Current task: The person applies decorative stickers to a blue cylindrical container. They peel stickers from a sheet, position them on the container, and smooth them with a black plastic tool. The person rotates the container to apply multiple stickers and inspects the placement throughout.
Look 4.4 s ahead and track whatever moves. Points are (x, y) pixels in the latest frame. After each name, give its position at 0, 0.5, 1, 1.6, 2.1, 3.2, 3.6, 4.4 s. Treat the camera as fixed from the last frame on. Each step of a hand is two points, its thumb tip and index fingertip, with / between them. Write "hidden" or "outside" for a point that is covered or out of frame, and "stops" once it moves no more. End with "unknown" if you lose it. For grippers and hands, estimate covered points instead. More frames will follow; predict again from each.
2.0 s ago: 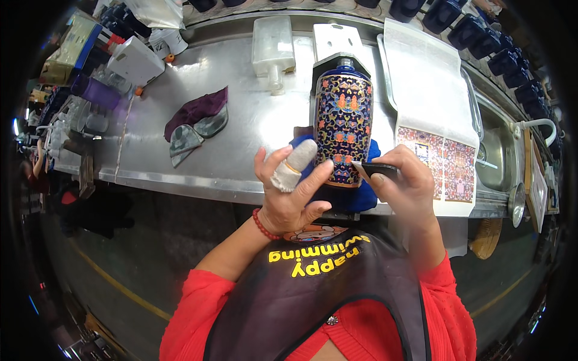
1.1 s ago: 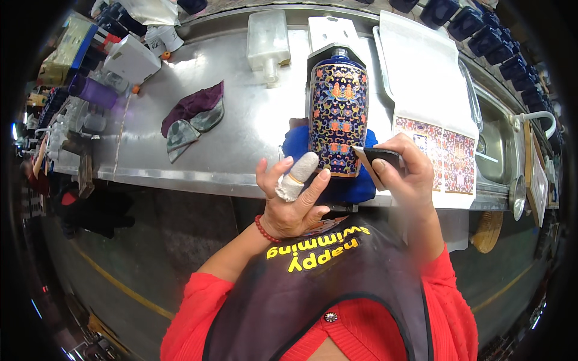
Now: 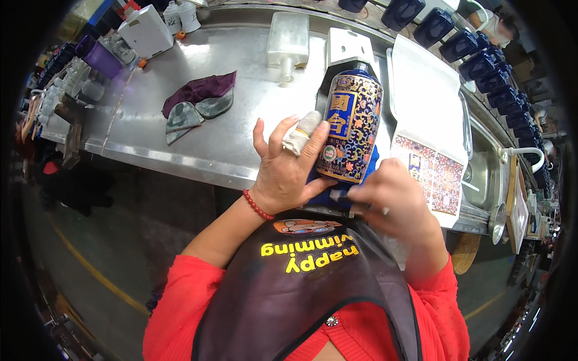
black plastic squeegee: (348, 196) (337, 176) (396, 138) (404, 148) (407, 155) (387, 107) (376, 123) (372, 172)
left hand: (336, 180)/(325, 124) (337, 181)/(321, 123) (346, 156)/(348, 98) (354, 134)/(368, 98) (360, 142)/(371, 113) (332, 178)/(323, 118) (337, 180)/(319, 111) (341, 186)/(321, 110)
right hand: (361, 194)/(355, 182) (350, 187)/(338, 178) (393, 142)/(397, 133) (404, 146)/(409, 139) (405, 151)/(409, 145) (377, 114)/(379, 94) (372, 150)/(371, 132) (366, 194)/(368, 176)

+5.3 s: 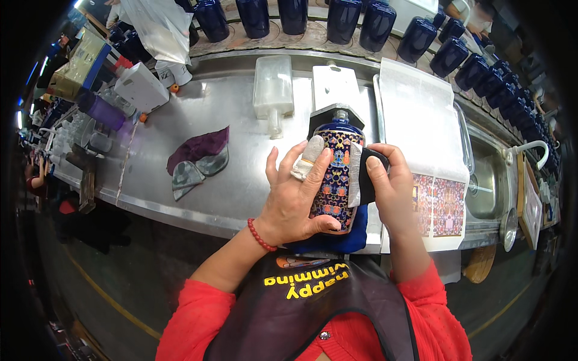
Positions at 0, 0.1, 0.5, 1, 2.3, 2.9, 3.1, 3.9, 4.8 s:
black plastic squeegee: (365, 175) (363, 174) (365, 169) (367, 169) (346, 188) (382, 163) (332, 239) (365, 140) (364, 146)
left hand: (343, 232)/(326, 152) (342, 231)/(326, 150) (358, 225)/(341, 144) (345, 219)/(338, 141) (320, 225)/(306, 185) (328, 225)/(310, 180) (328, 224)/(308, 173) (323, 222)/(299, 178) (321, 228)/(300, 181)
right hand: (368, 160)/(365, 150) (367, 158)/(366, 150) (369, 153)/(366, 146) (371, 155)/(368, 149) (359, 204)/(356, 196) (367, 188)/(369, 170) (340, 247)/(333, 237) (362, 153)/(361, 139) (364, 154)/(365, 147)

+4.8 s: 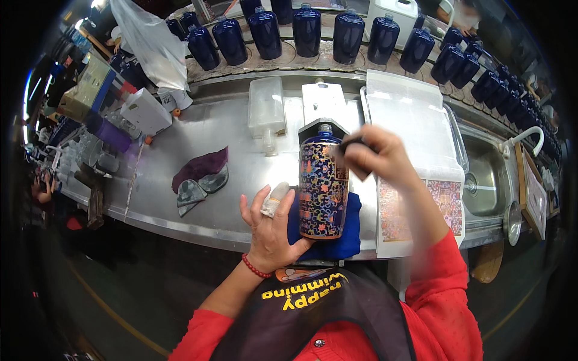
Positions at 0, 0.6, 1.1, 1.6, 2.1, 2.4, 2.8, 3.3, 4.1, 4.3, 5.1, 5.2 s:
black plastic squeegee: (348, 155) (350, 123) (342, 155) (344, 166) (351, 222) (351, 238) (342, 251) (361, 190) (371, 226) (374, 225) (371, 204) (369, 200)
left hand: (315, 237)/(292, 193) (319, 235)/(299, 191) (322, 235)/(300, 185) (327, 237)/(298, 181) (327, 235)/(299, 179) (323, 244)/(298, 197) (319, 259)/(318, 227) (316, 247)/(318, 198) (323, 230)/(331, 189) (326, 222)/(337, 185) (332, 227)/(330, 184) (333, 228)/(331, 185)
right hand: (347, 163)/(349, 156) (349, 130)/(353, 124) (334, 140)/(337, 136) (342, 163)/(342, 159) (355, 236)/(352, 227) (351, 244)/(351, 233) (346, 258)/(345, 247) (358, 195)/(362, 191) (378, 217)/(377, 207) (382, 215)/(380, 206) (374, 199)/(375, 188) (372, 195)/(373, 184)

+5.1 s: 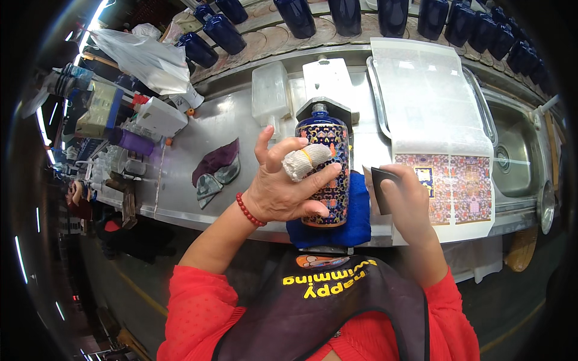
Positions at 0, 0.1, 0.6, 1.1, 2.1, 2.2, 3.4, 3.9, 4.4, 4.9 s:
black plastic squeegee: (379, 187) (375, 184) (345, 162) (360, 175) (362, 175) (363, 177) (353, 185) (355, 187) (362, 187) (367, 185)
left hand: (330, 215)/(331, 168) (331, 217)/(332, 169) (322, 219)/(317, 172) (329, 231)/(330, 186) (330, 237)/(333, 192) (331, 240)/(336, 194) (325, 234)/(324, 187) (322, 225)/(328, 183) (326, 223)/(341, 181) (317, 156)/(328, 123)
right hand: (382, 182)/(384, 169) (378, 177)/(380, 165) (358, 177)/(353, 165) (358, 185)/(364, 170) (361, 163)/(364, 159) (361, 164)/(364, 160) (351, 168)/(353, 167) (355, 169)/(357, 168) (366, 169)/(366, 170) (370, 167)/(370, 166)

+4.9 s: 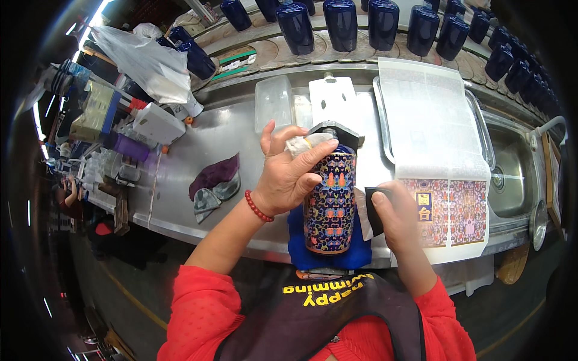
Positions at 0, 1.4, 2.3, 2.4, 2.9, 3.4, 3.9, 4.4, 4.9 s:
black plastic squeegee: (370, 210) (377, 196) (377, 183) (378, 183) (363, 148) (364, 150) (375, 154) stops
left hand: (326, 185)/(336, 149) (337, 195)/(331, 157) (340, 195)/(333, 159) (341, 194)/(332, 158) (337, 194)/(327, 158) (339, 193)/(330, 159) (340, 190)/(330, 159) (339, 191)/(329, 158) (340, 197)/(346, 160)
right hand: (374, 193)/(373, 191) (380, 180)/(381, 178) (382, 167)/(381, 165) (384, 166)/(382, 162) (371, 172)/(346, 147) (370, 172)/(346, 152) (375, 166)/(369, 134) (376, 168)/(369, 140) (376, 172)/(369, 142)

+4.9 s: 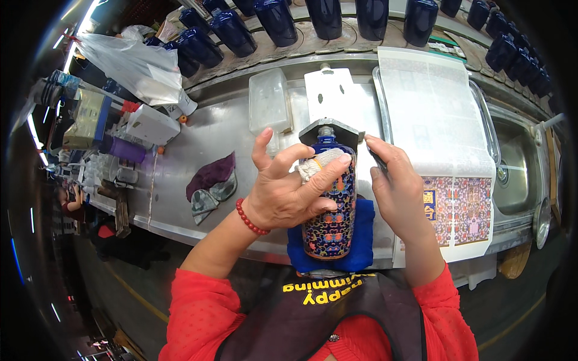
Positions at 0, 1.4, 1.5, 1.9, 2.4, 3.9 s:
blue bottle with ornate decals: (329, 199) (311, 226) (310, 229) (308, 233) (309, 233) (330, 201)
left hand: (339, 201)/(345, 161) (283, 160)/(297, 157) (281, 165)/(295, 159) (284, 169)/(298, 158) (290, 168)/(304, 158) (312, 114)/(331, 128)
right hand: (377, 172)/(370, 141) (346, 261)/(351, 222) (344, 267)/(351, 220) (328, 243)/(304, 216) (333, 235)/(297, 224) (336, 257)/(347, 219)

